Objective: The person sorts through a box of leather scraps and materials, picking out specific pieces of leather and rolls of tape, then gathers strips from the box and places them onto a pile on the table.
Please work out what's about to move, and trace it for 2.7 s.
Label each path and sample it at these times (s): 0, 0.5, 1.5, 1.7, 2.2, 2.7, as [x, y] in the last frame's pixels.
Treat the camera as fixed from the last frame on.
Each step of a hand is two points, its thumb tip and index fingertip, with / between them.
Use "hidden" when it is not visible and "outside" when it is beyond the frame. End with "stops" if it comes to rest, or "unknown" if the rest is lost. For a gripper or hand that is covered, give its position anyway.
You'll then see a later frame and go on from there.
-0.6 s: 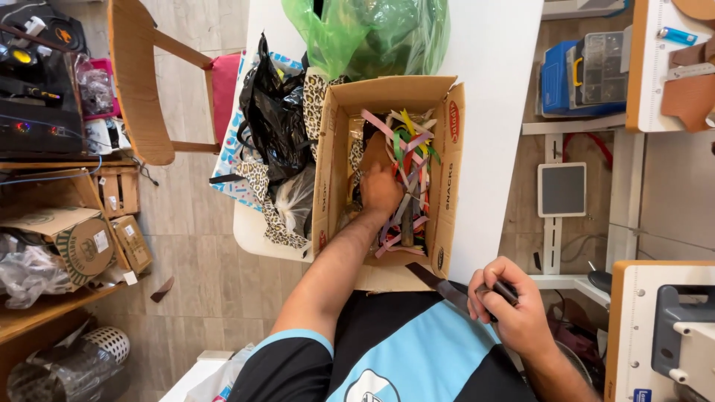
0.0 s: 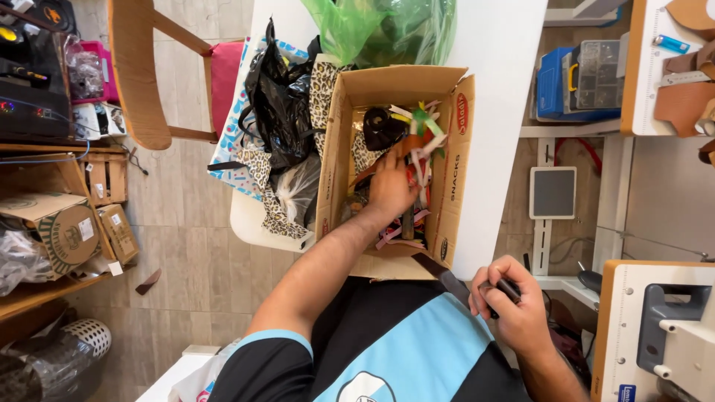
dark brown leather strips: [471, 293] [451, 280] [441, 271] [432, 266] [442, 258] [432, 259]
tan leather scrap: [404, 148] [391, 167] [471, 260] [479, 260] [470, 251] [469, 258]
black floral fabric: hidden [366, 147] hidden hidden [407, 157] [421, 130]
tangle of colorful ribbons: [419, 168] [411, 174] [411, 174] [411, 174] [417, 169] [412, 186]
left hand: [416, 184]/[403, 154] [384, 177]/[382, 181] [381, 146]/[365, 132] [382, 164]/[389, 169] [393, 153]/[390, 145] [392, 134]/[398, 116]
right hand: [485, 286]/[496, 289] [452, 271]/[458, 265] [451, 254]/[455, 242] [460, 252]/[462, 252] [448, 244]/[453, 237] [450, 249]/[455, 242]

